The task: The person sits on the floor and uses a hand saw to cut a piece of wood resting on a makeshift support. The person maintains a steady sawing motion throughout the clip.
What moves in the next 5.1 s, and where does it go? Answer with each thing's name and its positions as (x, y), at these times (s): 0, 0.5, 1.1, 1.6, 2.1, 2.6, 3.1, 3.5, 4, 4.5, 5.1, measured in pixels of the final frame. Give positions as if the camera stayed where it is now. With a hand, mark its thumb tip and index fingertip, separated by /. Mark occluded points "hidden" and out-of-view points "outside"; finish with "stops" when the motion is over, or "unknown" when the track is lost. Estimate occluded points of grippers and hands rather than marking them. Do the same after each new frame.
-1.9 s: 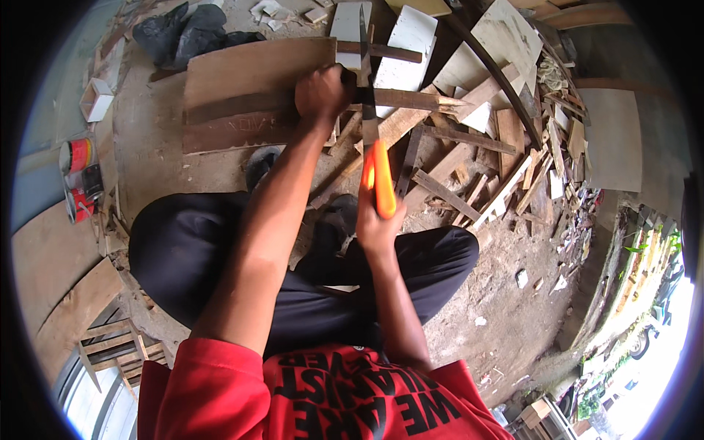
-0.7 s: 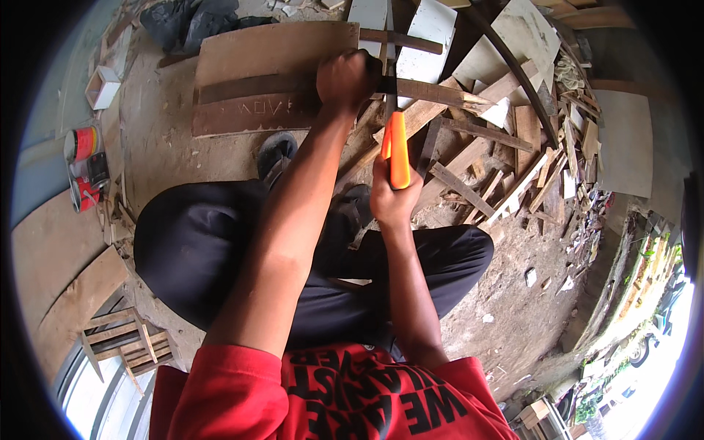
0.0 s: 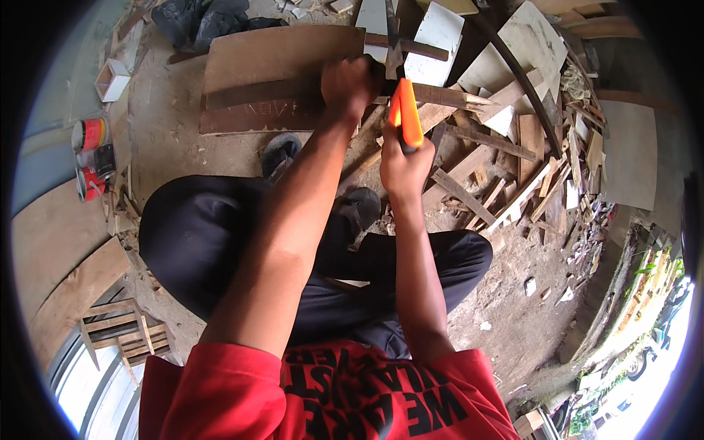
hand saw with orange handle: (400, 84) (396, 99) (395, 121) (390, 148) (392, 200) (385, 155) (415, 169) (453, 202) (435, 206) stops
dark wooden slat with splintered end: (376, 88) (375, 87) (376, 87) (371, 89) (375, 92) (371, 85) (371, 82) (382, 77) (373, 86) (364, 75) (361, 80)
left hand: (375, 70)/(368, 75) (370, 75)/(364, 75) (370, 71)/(361, 70) (366, 69)/(357, 70) (379, 68)/(366, 72) (369, 67)/(361, 65) (370, 52)/(362, 59) (396, 77)/(383, 68) (381, 90)/(375, 73) (373, 54)/(358, 55) (381, 94)/(370, 70)
right hand: (389, 137)/(391, 132) (383, 151)/(382, 157) (380, 170)/(381, 179) (381, 201)/(379, 209) (381, 258)/(379, 267) (367, 209)/(367, 226) (385, 228)/(385, 236) (420, 232)/(415, 240) (405, 238)/(404, 247) (406, 236)/(405, 243) (410, 238)/(408, 243)

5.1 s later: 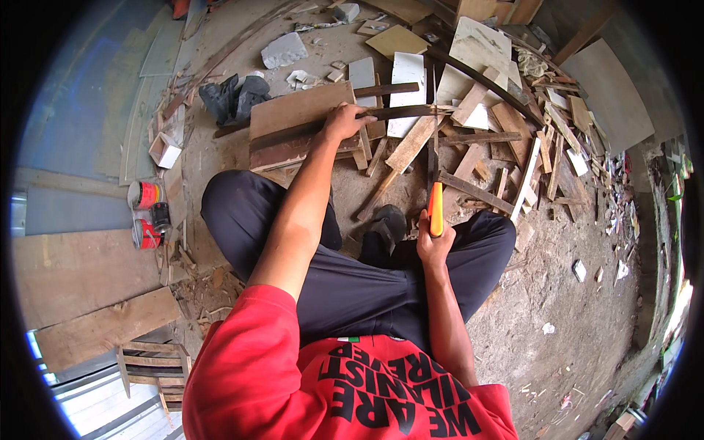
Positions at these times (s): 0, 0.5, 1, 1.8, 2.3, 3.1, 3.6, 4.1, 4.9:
hand saw with orange handle: (435, 176) (402, 160) (390, 161) (382, 170) (378, 129) (396, 194) (389, 171) (382, 142) (403, 197)
left hand: (376, 121)/(366, 109) (372, 132)/(364, 118) (367, 131)/(361, 118) (355, 114)/(351, 119) stops
right hand: (424, 212)/(425, 220) (398, 197)/(401, 207) (388, 193)/(392, 197) (379, 196)/(386, 212) (378, 155)/(381, 160) (400, 232)/(402, 237) (393, 201)/(394, 208) (385, 168)/(389, 177) (408, 233)/(411, 240)

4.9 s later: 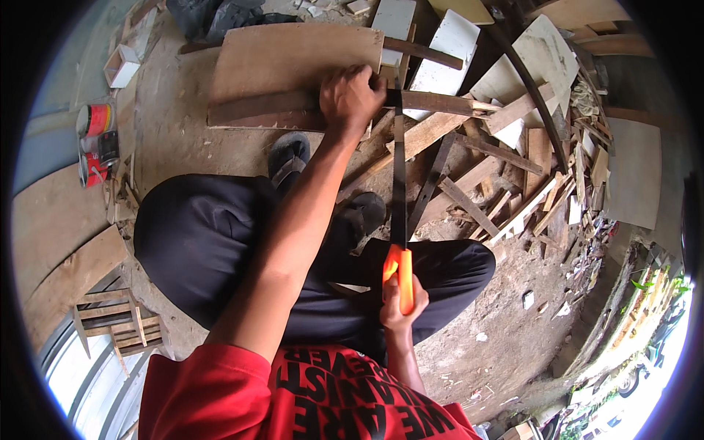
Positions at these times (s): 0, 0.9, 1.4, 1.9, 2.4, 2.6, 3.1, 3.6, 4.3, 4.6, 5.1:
hand saw with orange handle: (399, 220) (407, 124) (408, 114) (407, 138) (401, 199) (407, 119) (404, 128) (404, 150) (404, 107) (393, 183) (407, 194)
dark wooden slat with splintered end: (378, 98) (379, 97) (381, 95) (380, 93) (377, 95) (381, 92) (380, 94) (380, 95) (381, 93) (378, 94) (372, 83)
left hand: (381, 78)/(367, 79) (378, 78)/(368, 80) (380, 73)/(372, 76) (378, 72)/(368, 75) (375, 73)/(364, 74) (378, 72)/(369, 73) (377, 73)/(367, 73) (379, 72)/(368, 73) (377, 73)/(369, 78) (375, 71)/(364, 74) (369, 64)/(359, 68)
right hand: (393, 273)/(392, 275) (406, 179)/(403, 185) (409, 151)/(406, 161) (407, 180)/(404, 184) (396, 248)/(393, 251) (401, 156)/(398, 168) (401, 165)/(397, 175) (401, 191)/(395, 191) (396, 142)/(393, 148) (386, 229)/(387, 228) (402, 251)/(406, 262)

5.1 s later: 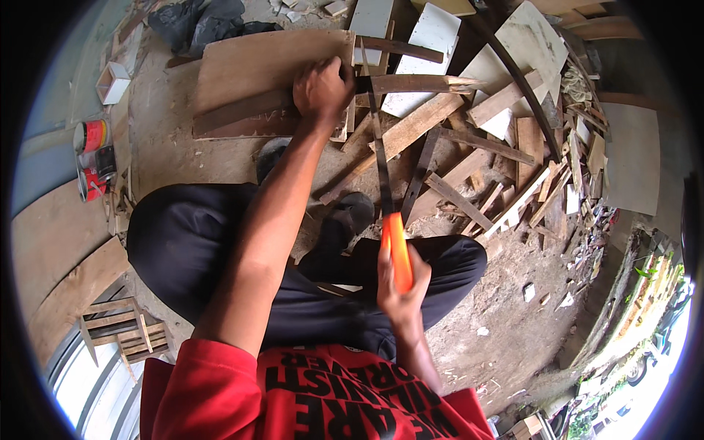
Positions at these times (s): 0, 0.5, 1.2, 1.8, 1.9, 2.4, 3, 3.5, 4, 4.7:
hand saw with orange handle: (386, 196) (381, 76) (382, 128) (376, 135) (382, 194) (379, 159) (431, 196) (418, 198) (415, 200) (378, 191)
dark wooden slat with splintered end: (352, 86) (361, 88) (356, 82) (356, 79) (357, 82) (354, 65) (357, 69) (345, 93) (348, 91) (352, 104)
left hand: (347, 67)/(338, 71) (354, 73)/(347, 74) (358, 61)/(349, 66) (354, 58)/(346, 63) (354, 63)/(346, 67) (344, 51)/(334, 52) (367, 83)/(361, 60) (361, 84)/(352, 76) (370, 104)/(361, 80) (357, 107)/(355, 93)
right hand: (382, 253)/(387, 263) (369, 97)/(377, 119) (393, 168)/(386, 176) (373, 181)/(375, 197) (377, 254)/(376, 261) (377, 194)/(381, 204) (409, 230)/(409, 240) (399, 234)/(400, 242) (398, 235)/(400, 242) (361, 226)/(363, 228)

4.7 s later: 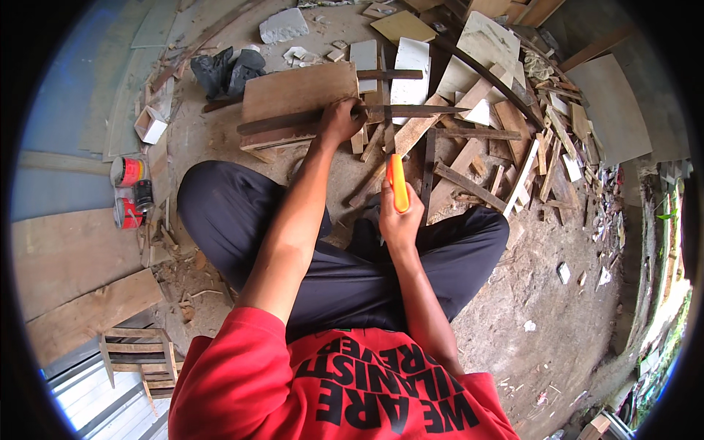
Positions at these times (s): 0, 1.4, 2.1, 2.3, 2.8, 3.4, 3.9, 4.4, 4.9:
hand saw with orange handle: (392, 152) (383, 168) (382, 158) (386, 181) (387, 185) (390, 190) (383, 166) (384, 130) (386, 131)
right hand: (385, 181)/(387, 189) (381, 202)/(385, 215) (378, 191)/(382, 202) (383, 219)/(387, 230) (385, 228)/(385, 232) (387, 233)/(388, 239) (380, 206)/(381, 210) (391, 162)/(387, 173) (389, 164)/(392, 177)

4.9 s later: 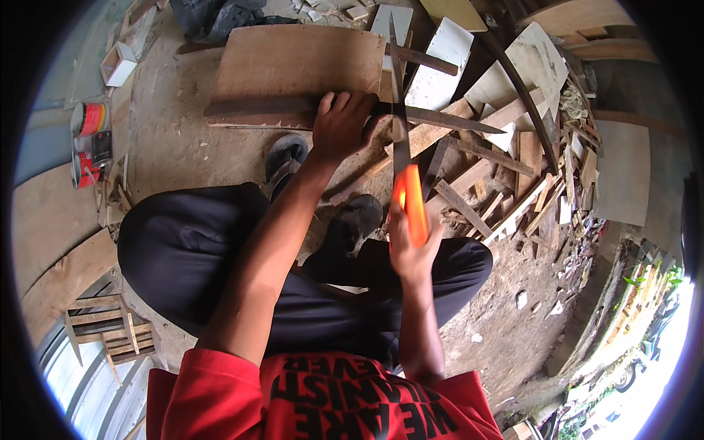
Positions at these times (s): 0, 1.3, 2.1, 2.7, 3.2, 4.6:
hand saw with orange handle: (403, 156) (402, 132) (387, 234) (401, 150) (444, 161) (426, 201)
dark wooden slat with splintered end: (372, 108) (372, 108) (370, 109) (370, 118) (381, 114) (372, 86)
left hand: (382, 114)/(371, 98) (381, 113)/(370, 97) (381, 117)/(368, 101) (381, 130)/(376, 108) (384, 122)/(377, 101) (378, 99)/(369, 77)
right hand: (396, 205)/(394, 218) (395, 183)/(388, 187) (376, 292)/(374, 293) (390, 201)/(382, 206) (411, 226)/(405, 220) (408, 231)/(407, 240)

